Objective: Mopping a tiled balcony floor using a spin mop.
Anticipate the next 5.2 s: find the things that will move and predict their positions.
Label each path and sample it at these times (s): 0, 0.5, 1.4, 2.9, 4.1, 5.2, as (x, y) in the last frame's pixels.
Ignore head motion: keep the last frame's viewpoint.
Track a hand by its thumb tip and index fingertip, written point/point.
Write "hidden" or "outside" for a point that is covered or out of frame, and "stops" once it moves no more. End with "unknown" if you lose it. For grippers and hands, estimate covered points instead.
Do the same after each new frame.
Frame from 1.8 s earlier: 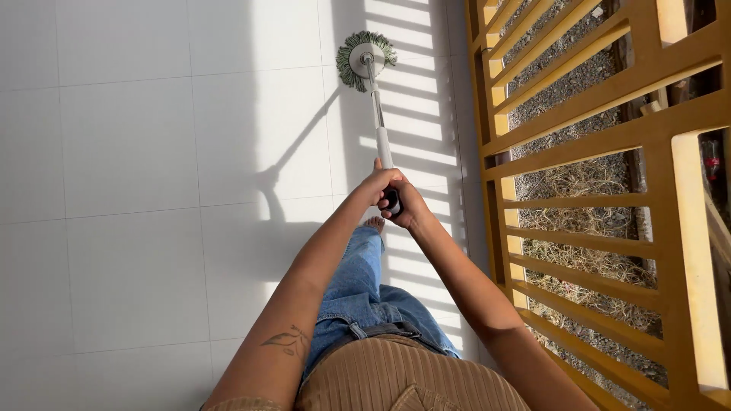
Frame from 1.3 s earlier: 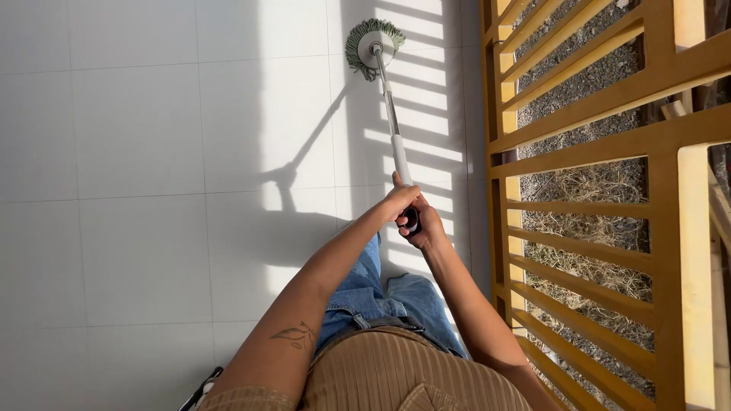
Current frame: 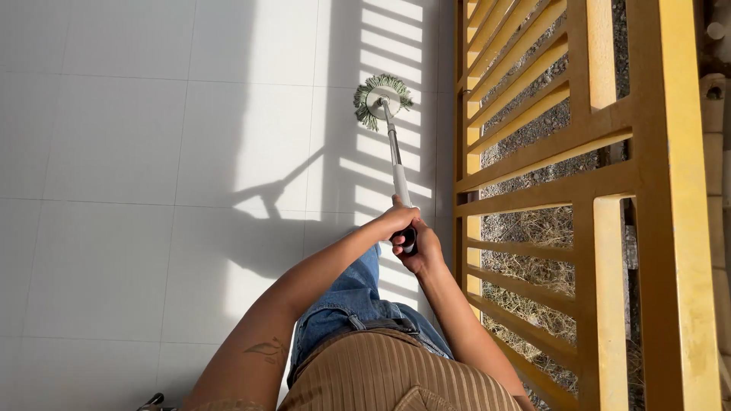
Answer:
spin mop with green fringe: (395, 154) (401, 105) (475, 238) (442, 46) (421, 28) outside
left hand: (424, 215)/(387, 187) (436, 178)/(408, 162) (519, 301)/(475, 283) (475, 82)/(454, 81) (458, 72)/(432, 76) outside
right hand: (414, 220)/(411, 221) (422, 184)/(418, 183) (528, 317)/(511, 304) (461, 124)/(455, 119) (444, 104)/(434, 109) outside

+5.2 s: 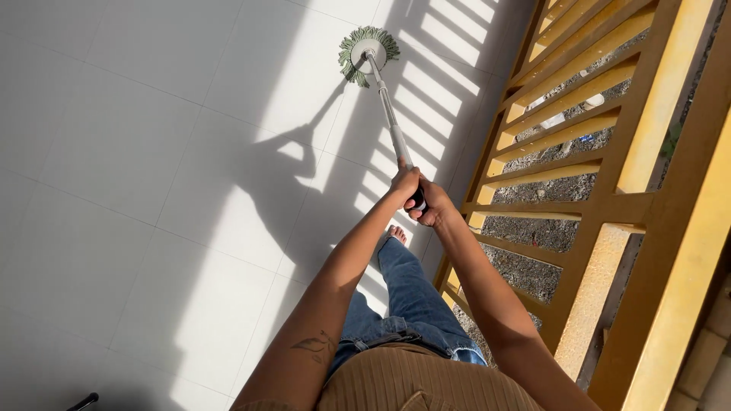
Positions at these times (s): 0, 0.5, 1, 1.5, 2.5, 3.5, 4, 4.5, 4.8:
spin mop with green fringe: (391, 119) (401, 118) (386, 32) outside outside outside outside outside outside
left hand: (428, 170)/(409, 157) (427, 175)/(405, 162) (403, 95)/(385, 85) (391, 49)/(373, 37) outside outside outside outside outside
right hand: (418, 176)/(409, 175) (422, 191)/(413, 188) (399, 107)/(393, 104) (387, 64)/(379, 60) outside outside outside outside outside

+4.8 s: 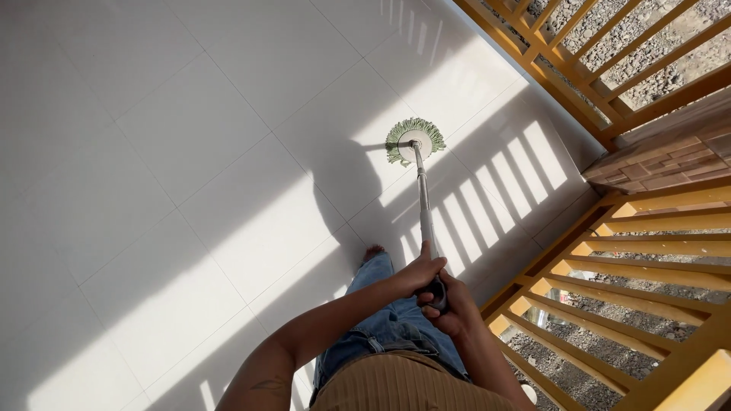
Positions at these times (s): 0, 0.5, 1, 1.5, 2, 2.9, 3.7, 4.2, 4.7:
spin mop with green fringe: (425, 209) (430, 137) (430, 82) (432, 153) (434, 146) (440, 49) (467, 12) outside (436, 22)
left hand: (448, 258)/(422, 239) (453, 183)/(431, 174) (445, 146)/(434, 137) (453, 204)/(439, 188) (458, 187)/(443, 175) (475, 81)/(455, 84) (520, 40)/(492, 50) (492, 11)/(466, 23) (490, 33)/(463, 44)
right hand: (443, 272)/(428, 277) (444, 203)/(433, 208) (441, 150)/(431, 148) (443, 225)/(438, 216) (448, 209)/(439, 201) (468, 119)/(457, 127) (520, 69)/(508, 76) (492, 35)/(481, 42) (487, 68)/(475, 72)

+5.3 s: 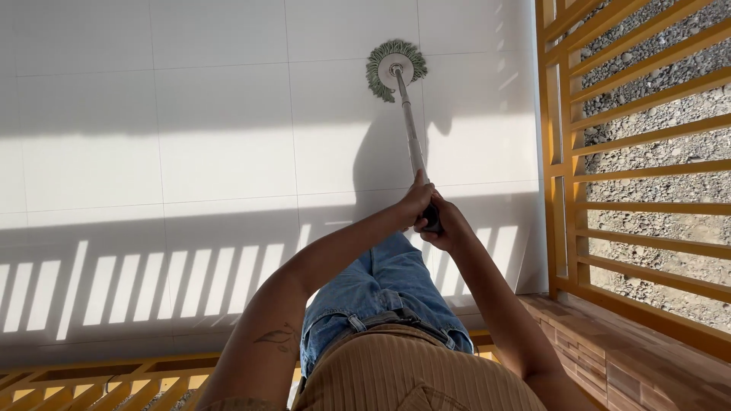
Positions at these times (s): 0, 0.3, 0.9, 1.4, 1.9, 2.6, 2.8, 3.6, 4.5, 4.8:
spin mop with green fringe: (411, 132) (389, 139) (353, 189) (333, 144) (319, 145) (312, 149) (306, 131) (279, 159) (144, 154) (144, 146)
left hand: (435, 184)/(419, 165) (408, 196)/(397, 179) (386, 238)/(372, 223) (361, 198)/(349, 184) (363, 184)/(348, 176) (359, 189)/(346, 184) (351, 158)/(340, 152) (326, 189)/(314, 184) (164, 201)/(173, 190) (176, 181)/(182, 173)
right hand: (432, 197)/(422, 188) (406, 205)/(401, 199) (389, 251)/(382, 240) (370, 204)/(358, 205) (366, 193)/(353, 203) (375, 204)/(363, 201) (365, 168)/(353, 176) (345, 201)/(332, 201) (199, 211)/(212, 206) (203, 196)/(203, 194)

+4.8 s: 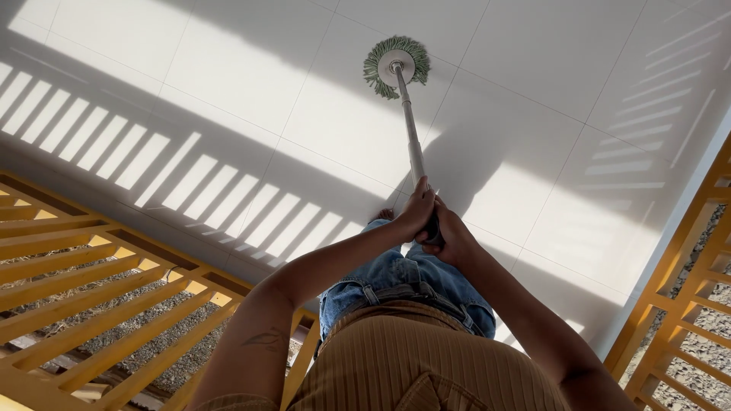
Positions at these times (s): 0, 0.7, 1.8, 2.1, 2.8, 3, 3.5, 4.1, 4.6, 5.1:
spin mop with green fringe: (411, 132) (399, 86) (388, 30) outside outside outside outside outside outside outside
left hand: (435, 187)/(425, 173) (429, 138)/(418, 131) (433, 77)/(417, 77) (398, 43)/(385, 42) outside outside outside outside outside outside
right hand: (434, 205)/(424, 197) (426, 161)/(413, 157) (436, 103)/(431, 103) (401, 60)/(391, 64) outside/(338, 11) outside outside outside outside outside

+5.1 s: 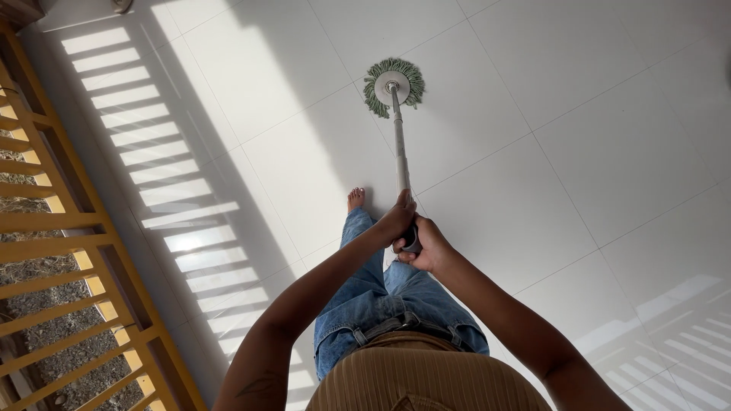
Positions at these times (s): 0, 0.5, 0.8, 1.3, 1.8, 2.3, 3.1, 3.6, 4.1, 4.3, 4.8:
spin mop with green fringe: (401, 150) (373, 57) (343, 33) outside outside outside outside outside outside outside outside
left hand: (417, 200)/(410, 188) (383, 115)/(380, 103) (336, 86)/(338, 77) (356, 43)/(359, 36) outside outside outside outside outside outside outside
right hand: (408, 216)/(398, 223) (376, 129)/(366, 131) (331, 104)/(316, 104) (357, 64)/(341, 65) outside outside outside outside outside outside outside

